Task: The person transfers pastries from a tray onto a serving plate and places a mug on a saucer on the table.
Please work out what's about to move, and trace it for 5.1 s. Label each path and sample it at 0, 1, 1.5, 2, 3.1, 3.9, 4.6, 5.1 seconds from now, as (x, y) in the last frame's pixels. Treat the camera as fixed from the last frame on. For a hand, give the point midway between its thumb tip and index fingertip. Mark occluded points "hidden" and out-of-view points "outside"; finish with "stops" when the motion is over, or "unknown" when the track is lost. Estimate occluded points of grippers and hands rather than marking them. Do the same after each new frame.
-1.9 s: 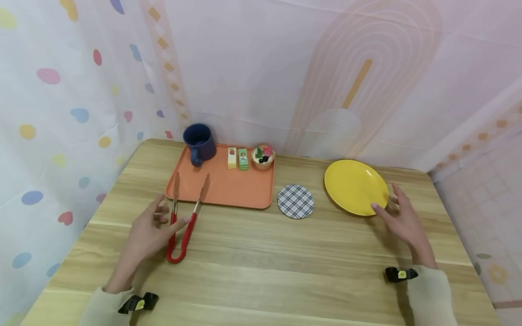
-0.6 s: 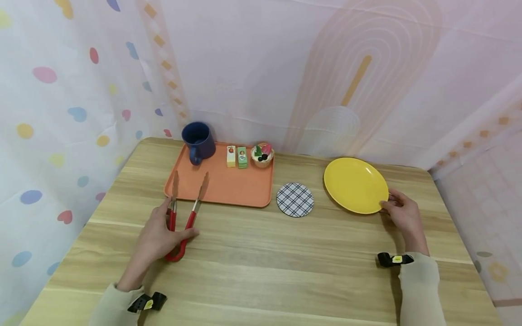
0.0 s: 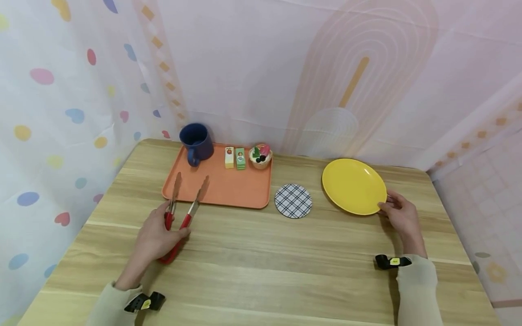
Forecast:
red-handled metal tongs: (180, 216) (187, 209) (196, 201) (207, 196) (212, 189) (213, 182) (211, 183) (209, 184)
left hand: (171, 213) (179, 205) (190, 199) (198, 197) (202, 189) stops

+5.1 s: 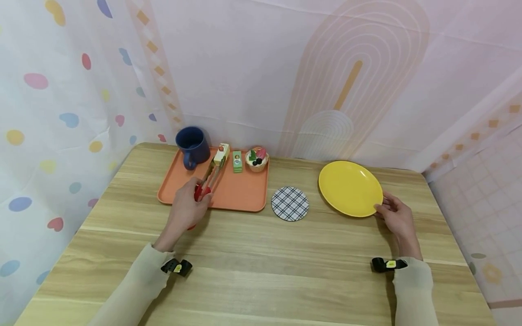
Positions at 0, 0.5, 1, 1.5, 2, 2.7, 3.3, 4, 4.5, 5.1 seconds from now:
red-handled metal tongs: (206, 187) (206, 189) (213, 188) (224, 191) (234, 192) (248, 193) (263, 194) (281, 197) (292, 196) (302, 195)
yellow and white cake slice: (222, 154) (225, 153) (234, 152) (247, 156) (257, 156) (272, 160) (288, 163) (306, 168) (316, 170) (326, 171)
left hand: (198, 189) (198, 190) (206, 192) (216, 195) (225, 196) (238, 197) (254, 198) (269, 201) (280, 199) (290, 199)

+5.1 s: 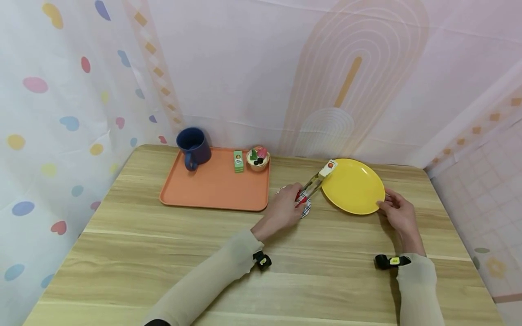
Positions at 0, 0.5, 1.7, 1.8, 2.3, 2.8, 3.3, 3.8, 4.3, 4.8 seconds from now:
red-handled metal tongs: (304, 194) (311, 193) (318, 194) (318, 194) (318, 195) (315, 197) (310, 197) (301, 199) (289, 198) (278, 194)
left hand: (292, 198) (298, 196) (305, 196) (305, 197) (306, 197) (304, 197) (297, 197) (290, 198) (279, 197) (267, 192)

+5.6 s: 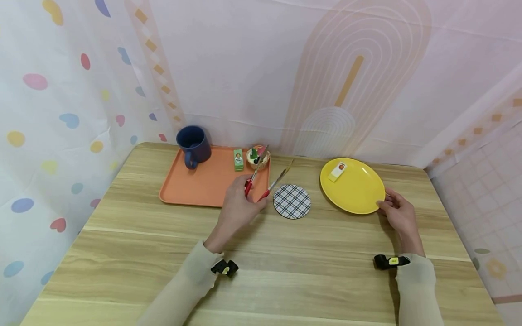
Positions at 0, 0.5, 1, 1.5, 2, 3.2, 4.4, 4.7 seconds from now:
red-handled metal tongs: (259, 187) (247, 185) (233, 181) (226, 179) (222, 178) (223, 182) stops
left hand: (250, 187) (238, 184) (225, 179) (219, 177) (213, 177) (213, 183) (215, 188) (214, 187)

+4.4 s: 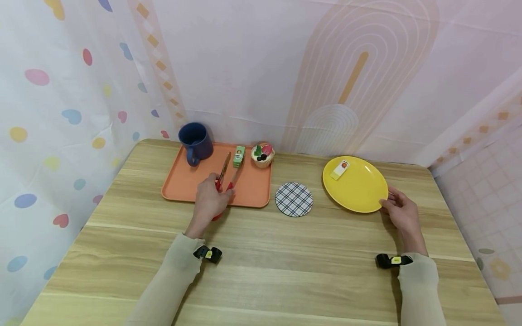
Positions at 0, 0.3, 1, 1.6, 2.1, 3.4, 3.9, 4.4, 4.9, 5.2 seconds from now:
red-handled metal tongs: (226, 181) (225, 180) (224, 180) (224, 178) (224, 178) (237, 180) (245, 182) (252, 186) (260, 190) (264, 192)
green cake slice: (239, 156) (237, 156) (238, 154) (239, 149) (241, 147) (257, 146) (267, 149) (277, 154) (285, 160) (290, 164)
left hand: (217, 186) (216, 185) (217, 184) (217, 180) (218, 178) (230, 181) (238, 184) (246, 189) (254, 195) (257, 197)

